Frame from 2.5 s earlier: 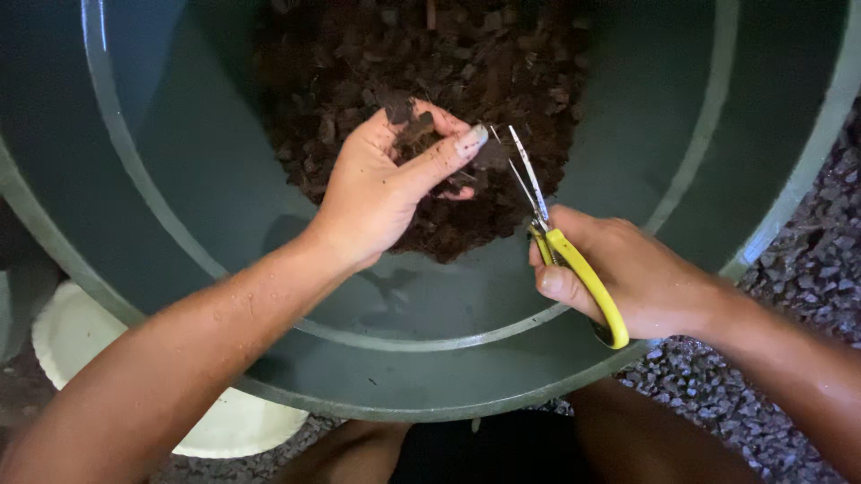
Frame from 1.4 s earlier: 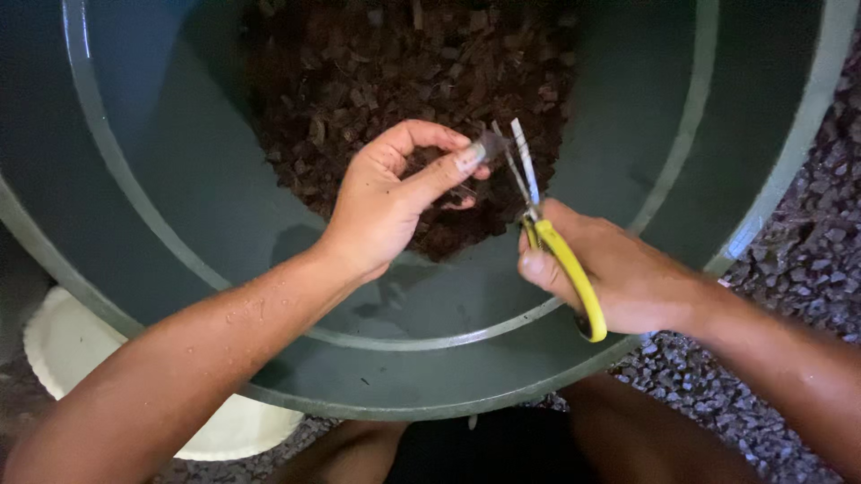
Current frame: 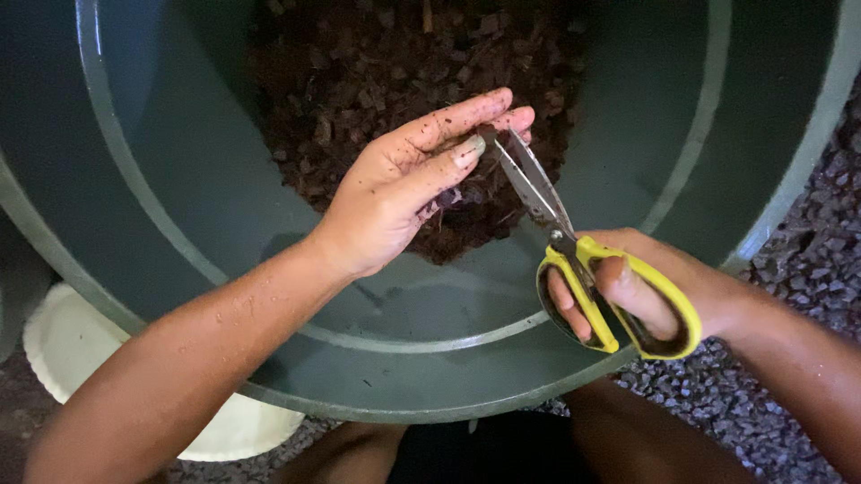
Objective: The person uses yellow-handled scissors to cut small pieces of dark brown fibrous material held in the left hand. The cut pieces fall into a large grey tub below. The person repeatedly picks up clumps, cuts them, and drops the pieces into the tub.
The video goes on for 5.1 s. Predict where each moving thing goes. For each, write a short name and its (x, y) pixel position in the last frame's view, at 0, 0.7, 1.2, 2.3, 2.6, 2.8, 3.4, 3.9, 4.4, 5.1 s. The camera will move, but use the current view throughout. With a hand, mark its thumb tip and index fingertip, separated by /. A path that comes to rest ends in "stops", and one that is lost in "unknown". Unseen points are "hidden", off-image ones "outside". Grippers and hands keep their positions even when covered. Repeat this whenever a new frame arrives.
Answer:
yellow-handled scissors: (568, 247) (548, 250) (548, 271) (555, 245) (544, 255) (544, 248) (539, 284) (552, 255) (552, 211) (549, 212)
clump of dark brown fibrous pieces: (468, 161) (452, 152) (434, 127) (471, 113) (471, 138) (452, 146) (461, 153) (466, 140) hidden hidden
left hand: (467, 146)/(504, 94) (460, 140)/(469, 129) (448, 128)/(460, 68) (460, 145)/(460, 69) (459, 140)/(466, 100) (449, 129)/(469, 103) (334, 63)/(487, 62) (441, 110)/(496, 73) (371, 79)/(326, 25) (404, 88)/(434, 91)
right hand: (620, 260)/(564, 311) (569, 285)/(559, 302) (594, 305)/(560, 328) (575, 284)/(557, 296) (547, 307)/(552, 296) (546, 291)/(549, 290) (565, 329)/(555, 329) (553, 294)/(564, 304) (535, 241)/(553, 257) (535, 236)/(555, 269)

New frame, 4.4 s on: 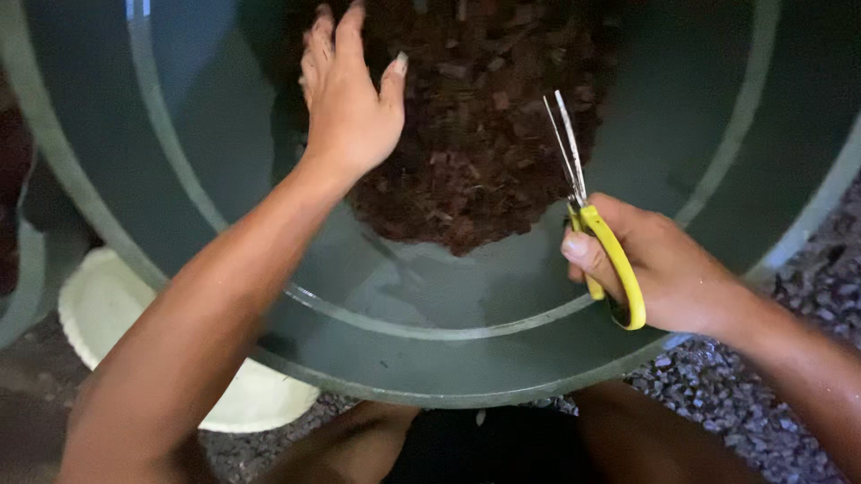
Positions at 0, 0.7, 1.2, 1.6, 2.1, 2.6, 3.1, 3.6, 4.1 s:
yellow-handled scissors: (580, 208) (577, 210) (563, 260) (575, 232) (566, 233) (564, 233) (576, 224) (566, 234) (570, 224)
clump of dark brown fibrous pieces: hidden (454, 109) (479, 140) (492, 122) (500, 159) (497, 172) (497, 181) (501, 184) (498, 178)
left hand: (400, 65)/(358, 8) (435, 75)/(464, 80) (435, 76)/(517, 64) (488, 131)/(507, 83) (507, 172)/(515, 159) (514, 182)/(519, 168) (522, 192)/(528, 183) (527, 196)/(529, 186) (520, 188)/(526, 173)
right hand: (561, 238)/(577, 256) (561, 234)/(578, 268) (597, 281)/(578, 320) (569, 265)/(572, 285) (552, 281)/(562, 270) (536, 269)/(565, 280) (557, 257)/(582, 276) (531, 267)/(559, 264) (544, 250)/(579, 283)

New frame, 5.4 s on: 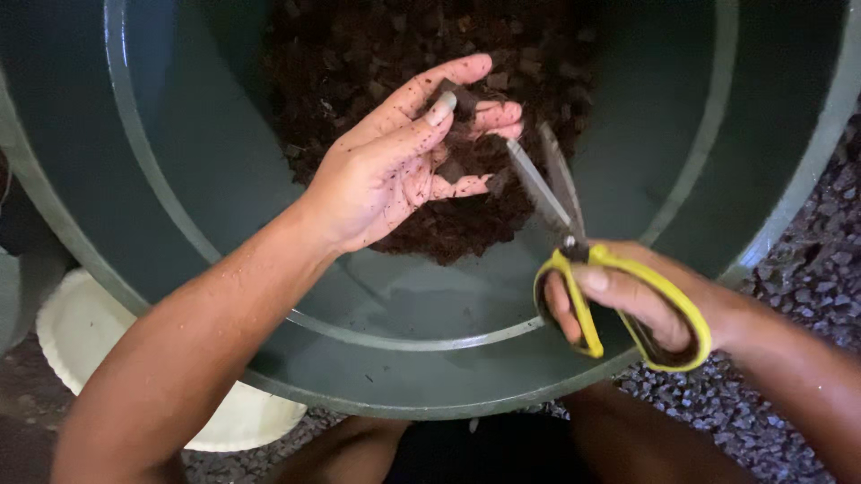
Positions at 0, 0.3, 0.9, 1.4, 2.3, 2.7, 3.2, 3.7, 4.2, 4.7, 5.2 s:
yellow-handled scissors: (576, 253) (564, 272) (559, 281) (554, 270) (556, 247) (549, 253) (547, 260) (551, 255) (550, 263) (544, 240) (545, 242)
clump of dark brown fibrous pieces: (464, 134) (469, 132) (486, 142) (504, 146) (499, 132) (476, 162) (479, 175) (496, 202) (472, 135) (464, 182) (470, 194)
left hand: (441, 112)/(484, 62) (432, 110)/(488, 65) (434, 122)/(505, 83) (472, 144)/(520, 113) (477, 143)/(502, 112) (488, 172)/(507, 143) (491, 186)/(506, 166) (506, 223)/(523, 188) (472, 142)/(495, 114) (497, 193)/(500, 171) (493, 195)/(496, 186)
right hand: (581, 272)/(565, 322) (570, 290)/(574, 344) (575, 305)/(575, 351) (551, 287)/(575, 331) (560, 263)/(558, 301) (570, 282)/(554, 305) (538, 281)/(550, 313) (552, 292)/(560, 311) (532, 309)/(533, 309) (510, 300)/(568, 253) (508, 274)/(571, 276)

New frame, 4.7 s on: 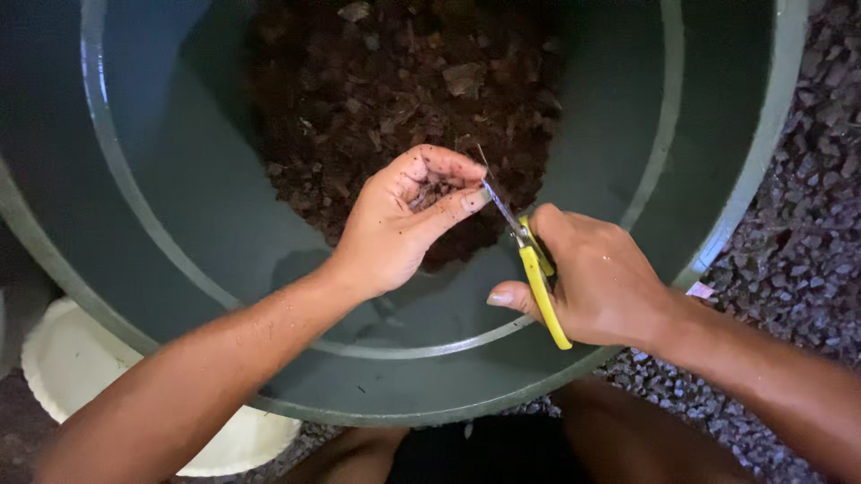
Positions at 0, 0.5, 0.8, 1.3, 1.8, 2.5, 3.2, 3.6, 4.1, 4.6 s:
yellow-handled scissors: (525, 242) (526, 244) (527, 244) (530, 241) (531, 271) (526, 268) (531, 268) (540, 257) (565, 204) (563, 199)
clump of dark brown fibrous pieces: (444, 191) (452, 201) (464, 211) (502, 207) (508, 225) (492, 215) (501, 217) (494, 207) hidden hidden
left hand: (476, 199)/(477, 178) (473, 201)/(476, 192) (485, 215)/(492, 203) (490, 205)/(490, 168) (491, 231)/(516, 215) (482, 230)/(489, 194) (488, 229)/(502, 201) (485, 218)/(499, 194) (363, 87)/(324, 18) (405, 188)/(393, 174)
right hand: (496, 301)/(549, 253) (492, 276)/(553, 275) (514, 285)/(521, 253) (523, 285)/(526, 268) (522, 319)/(516, 307) (513, 312)/(517, 297) (519, 313)/(519, 294) (522, 290)/(543, 300) (521, 244)/(538, 239) (523, 231)/(539, 236)

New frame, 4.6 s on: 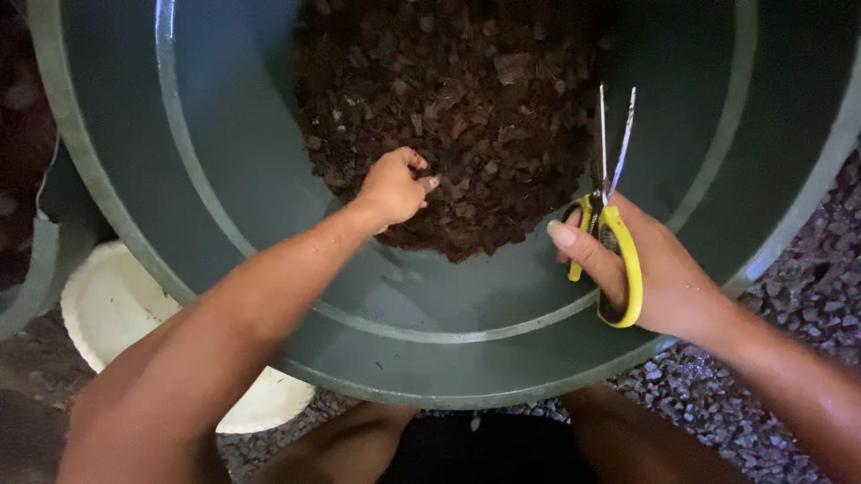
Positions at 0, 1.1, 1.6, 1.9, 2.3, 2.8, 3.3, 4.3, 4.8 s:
yellow-handled scissors: (601, 206) (573, 218) (595, 199) (593, 199) (592, 190) (590, 316) (617, 284) (606, 289) (607, 283)
clump of dark brown fibrous pieces: hidden hidden hidden (418, 120) (426, 206) (423, 248) (413, 243) (407, 247) (412, 261)
left hand: (435, 181)/(424, 166) (462, 95)/(459, 55) (451, 98)/(451, 40) (441, 137)/(439, 114) (380, 183)/(412, 156) (378, 241)/(428, 193) (361, 240)/(417, 184) (347, 243)/(401, 179) (345, 255)/(424, 194)
right hand: (557, 234)/(571, 241) (528, 251)/(567, 263) (550, 227)/(563, 243) (548, 228)/(562, 242) (547, 224)/(564, 233) (618, 352)/(583, 370) (573, 352)/(642, 285) (578, 356)/(646, 299) (572, 337)/(658, 294)

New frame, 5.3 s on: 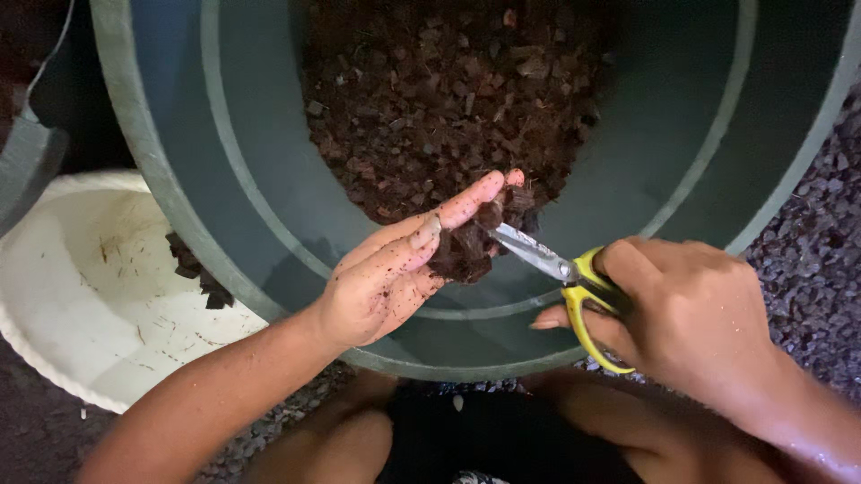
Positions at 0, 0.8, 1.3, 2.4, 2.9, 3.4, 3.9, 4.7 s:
yellow-handled scissors: (573, 274) (590, 312) (569, 307) (562, 275) (573, 270) (546, 321) (553, 297) (543, 285)
clump of dark brown fibrous pieces: (471, 242) (453, 209) (455, 221) (420, 221) (451, 205) (479, 230) (444, 209) (431, 215)
left hand: (428, 227)/(495, 185) (433, 218)/(463, 150) (425, 229)/(460, 156) (448, 218)/(453, 195) (402, 179)/(467, 148) (413, 208)/(491, 177) (459, 227)/(469, 180) (456, 224)/(452, 198)
right hand: (552, 320)/(615, 285) (609, 357)/(601, 363) (582, 349)/(588, 356) (533, 342)/(577, 287) (566, 320)/(554, 296) (597, 354)/(562, 377) (547, 352)/(560, 332) (519, 359)/(558, 296)

